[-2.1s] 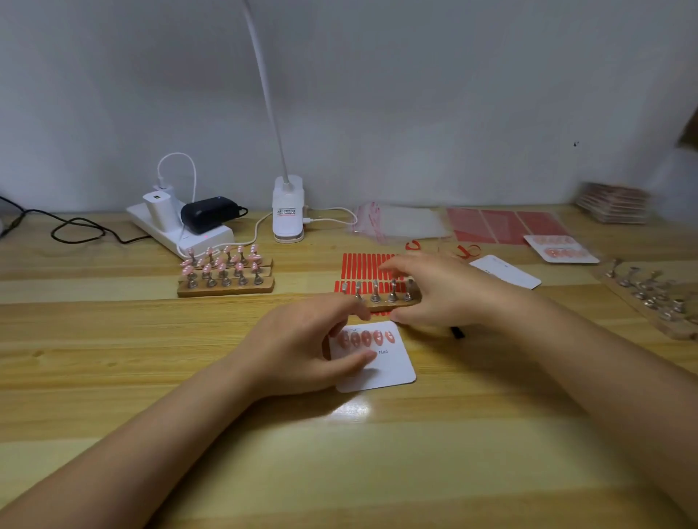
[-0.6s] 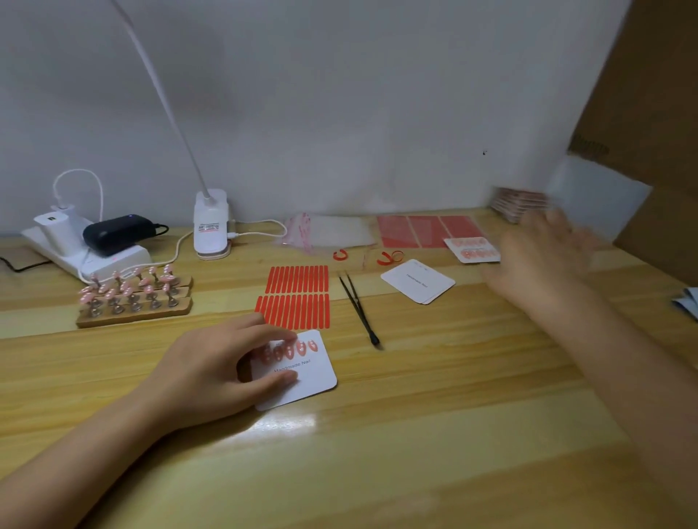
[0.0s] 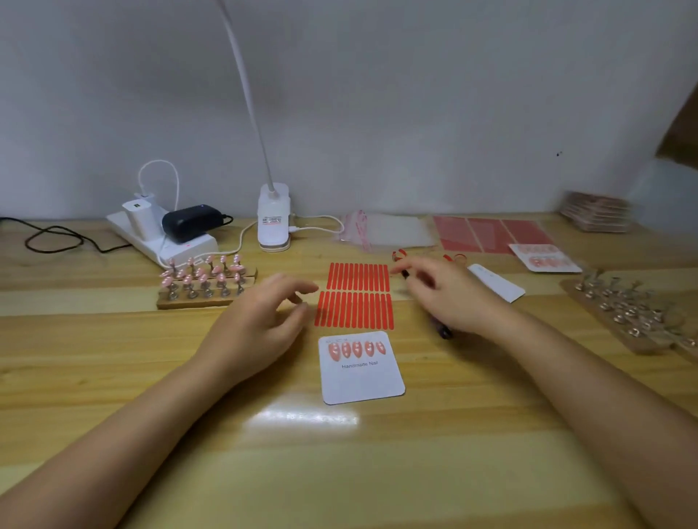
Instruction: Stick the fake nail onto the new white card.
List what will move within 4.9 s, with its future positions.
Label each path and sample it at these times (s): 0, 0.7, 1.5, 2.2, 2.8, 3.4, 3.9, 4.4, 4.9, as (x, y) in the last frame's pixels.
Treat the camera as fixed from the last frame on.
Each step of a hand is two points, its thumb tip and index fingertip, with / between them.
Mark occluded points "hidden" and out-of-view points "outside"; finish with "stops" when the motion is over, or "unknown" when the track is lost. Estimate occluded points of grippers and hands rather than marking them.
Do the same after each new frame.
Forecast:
white nail display card: (361, 366) (361, 366) (361, 366) (361, 366) (363, 366) (361, 351) (360, 324) stops
black tweezers: (428, 309) (372, 250) (371, 264) (381, 252) (434, 235) (477, 268) (468, 263) (454, 264) (447, 266)
red adhesive tape strip: (320, 309) (320, 309) (320, 309) (322, 296) (370, 251) (398, 273) (391, 265) (373, 264) (368, 270)
left hand: (308, 304)/(319, 288) (312, 309)/(317, 286) (312, 308)/(317, 285) (312, 308)/(317, 286) (363, 346)/(342, 321) (363, 383)/(344, 320) (353, 313)/(352, 284) (355, 290)/(364, 307) (358, 297)/(366, 309)
right hand: (405, 271)/(383, 265) (344, 229)/(336, 261) (338, 267)/(357, 263) (349, 251)/(369, 245) (402, 213)/(424, 215) (435, 241)/(454, 242) (427, 235)/(445, 235) (412, 234)/(433, 235) (408, 236)/(429, 237)

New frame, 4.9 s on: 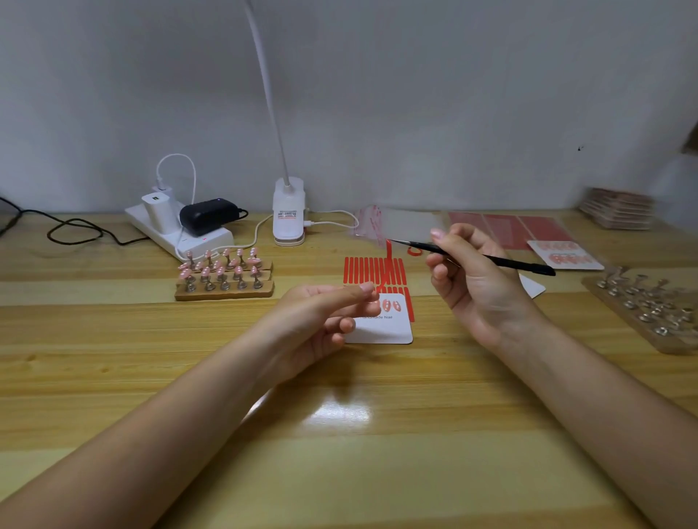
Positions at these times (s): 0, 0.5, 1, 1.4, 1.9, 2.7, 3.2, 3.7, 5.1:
black tweezers: (477, 256) (490, 254) (458, 313) (455, 323) (428, 318) stops
red adhesive tape strip: (387, 263) (376, 258) (371, 274) (376, 297) (378, 302) (374, 318) (374, 325) stops
left hand: (378, 290)/(384, 303) (359, 282)/(360, 285) (349, 287)/(352, 295) (354, 308)/(353, 315) (354, 310)/(357, 317) (348, 316)/(346, 323) (348, 322)/(347, 331) (353, 324)/(345, 334) (357, 331)/(366, 319)
right hand: (427, 230)/(450, 230) (442, 226)/(461, 228) (430, 289)/(422, 284) (442, 285)/(414, 278) (396, 296)/(396, 311) (396, 314)/(405, 326) (397, 320)/(406, 334) stops

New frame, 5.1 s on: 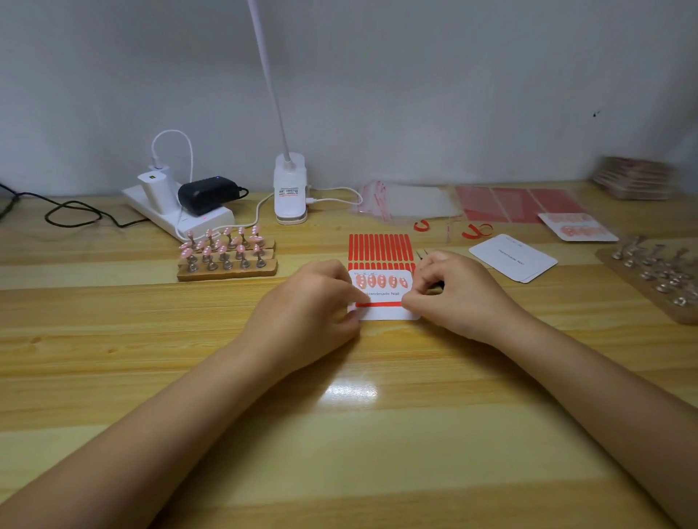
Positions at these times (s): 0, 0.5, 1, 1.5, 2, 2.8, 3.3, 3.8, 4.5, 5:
white nail display card: (383, 294) (383, 294) (383, 294) (383, 294) (385, 287) (360, 256) (367, 259) (376, 258) (385, 265) (384, 270)
red adhesive tape strip: (381, 304) (381, 305) (381, 305) (385, 303) (390, 297) (358, 276) (374, 276) (377, 274) (372, 285) (367, 291)
left hand: (364, 307)/(373, 295) (362, 308)/(368, 302) (360, 309)/(364, 306) (361, 311)/(364, 309) (368, 314)/(371, 308) (380, 278)/(366, 241) (363, 282)/(379, 255) (354, 284)/(378, 255) (368, 290)/(392, 269) (367, 292)/(394, 277)
right hand: (399, 296)/(413, 305) (401, 299)/(412, 307) (398, 289)/(411, 298) (428, 272)/(439, 290) (408, 278)/(404, 278) (381, 267)/(403, 248) (393, 261)/(418, 251) (404, 256)/(424, 250) (367, 289)/(375, 293) (371, 288)/(378, 299)

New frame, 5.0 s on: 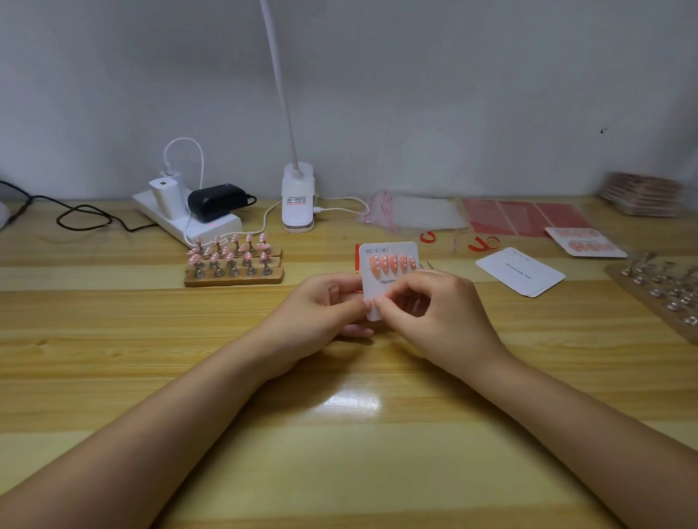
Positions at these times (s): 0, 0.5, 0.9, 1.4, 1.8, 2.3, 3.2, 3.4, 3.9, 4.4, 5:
white nail display card: (392, 280) (392, 280) (395, 278) (395, 278) (397, 278) (396, 277) (379, 264) (377, 265) (383, 274) (384, 278) (385, 284)
red adhesive tape strip: (374, 301) (374, 301) (375, 300) (381, 299) hidden hidden (422, 275) (474, 263) (496, 231) (480, 242) (488, 242)
left hand: (373, 302)/(401, 289) (377, 302)/(403, 289) (380, 301)/(404, 288) (378, 300)/(406, 289) (378, 303)/(408, 292) (374, 301)/(408, 295) (351, 277)/(367, 252) (350, 277)/(365, 250) (353, 281)/(362, 242) (353, 284)/(373, 254) (355, 289)/(358, 246)
right hand: (378, 298)/(384, 310) (374, 300)/(385, 308) (371, 302)/(382, 304) (379, 298)/(384, 304) (376, 302)/(377, 306) (376, 300)/(384, 307) (438, 271)/(447, 279) (467, 259)/(475, 265) (489, 220)/(485, 226) (468, 236)/(472, 238) (467, 190)/(460, 178)

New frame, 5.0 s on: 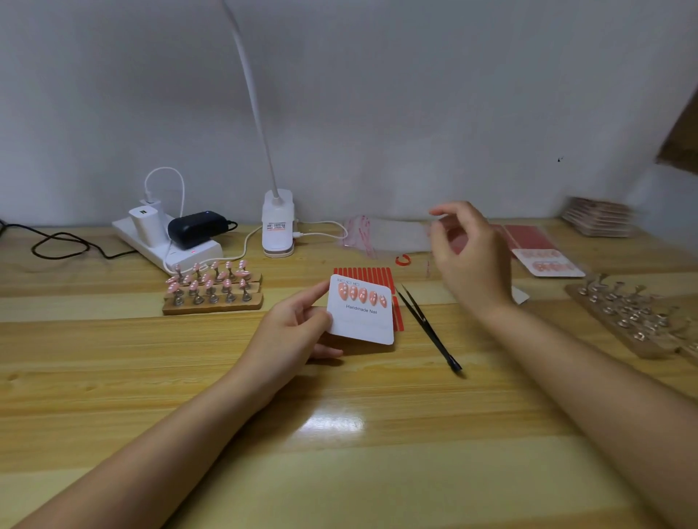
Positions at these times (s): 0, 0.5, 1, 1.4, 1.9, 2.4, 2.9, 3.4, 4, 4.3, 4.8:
white nail display card: (360, 309) (363, 335) stops
wooden stand with pink nails: (213, 305) (213, 305) (213, 305) (213, 305) (208, 304) (268, 302) (353, 298) (355, 301) (349, 302) (348, 303) (354, 303)
pink fake nail: (173, 287) (173, 287) (173, 287) (173, 287) (168, 288) (230, 289) (318, 278) (319, 283) (320, 286) (321, 289) (331, 257)
left hand: (330, 315)/(334, 272) (322, 293)/(326, 268) (256, 258)/(266, 246) (155, 309)/(161, 301) (160, 317)/(161, 311) (226, 313)/(224, 317) (305, 296)/(311, 288) (322, 289)/(316, 281) (326, 291)/(330, 289) (326, 292)/(333, 291) (327, 294)/(325, 287)
right hand: (434, 220)/(427, 209) (390, 291)/(390, 296) (392, 295)/(394, 303) (324, 285)/(317, 275) (240, 301)/(258, 297) (300, 290)/(305, 275) (384, 295)/(386, 280) (397, 287)/(399, 270) (310, 284)/(313, 262) (322, 296)/(329, 288) (326, 241)/(326, 250)

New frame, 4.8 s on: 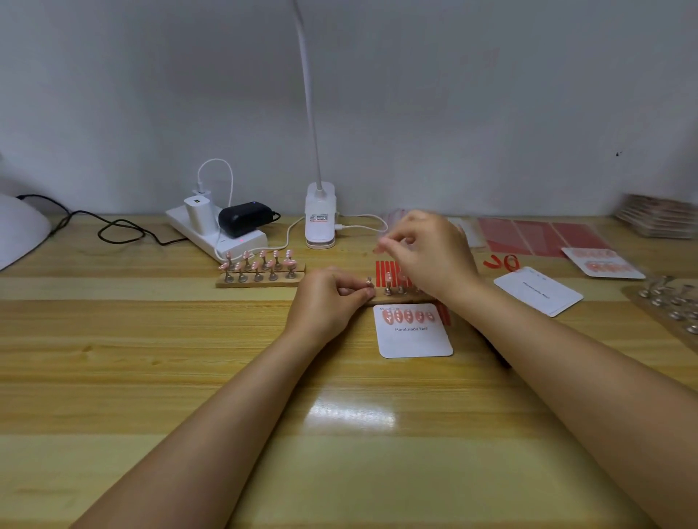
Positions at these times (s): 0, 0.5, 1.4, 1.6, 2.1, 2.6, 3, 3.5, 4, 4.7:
pink fake nail: (380, 249) (412, 300) (388, 340) (388, 342) (387, 345) (388, 345) (394, 343) stops
left hand: (372, 286)/(370, 279) (352, 284)/(360, 257) (386, 347)/(392, 334) (386, 346)/(392, 334) (385, 346)/(391, 335) (385, 343)/(389, 332) (374, 320)/(380, 320) (403, 287)/(394, 271) (403, 289)/(392, 287) (389, 286)/(395, 286)
right hand: (375, 233)/(374, 242) (411, 293)/(404, 295) (394, 341)/(394, 340) (391, 345)/(394, 343) (387, 348)/(396, 347) (387, 348)/(392, 347) (425, 300)/(414, 318) (438, 291)/(425, 317) (415, 295)/(410, 299) (381, 277)/(375, 266)

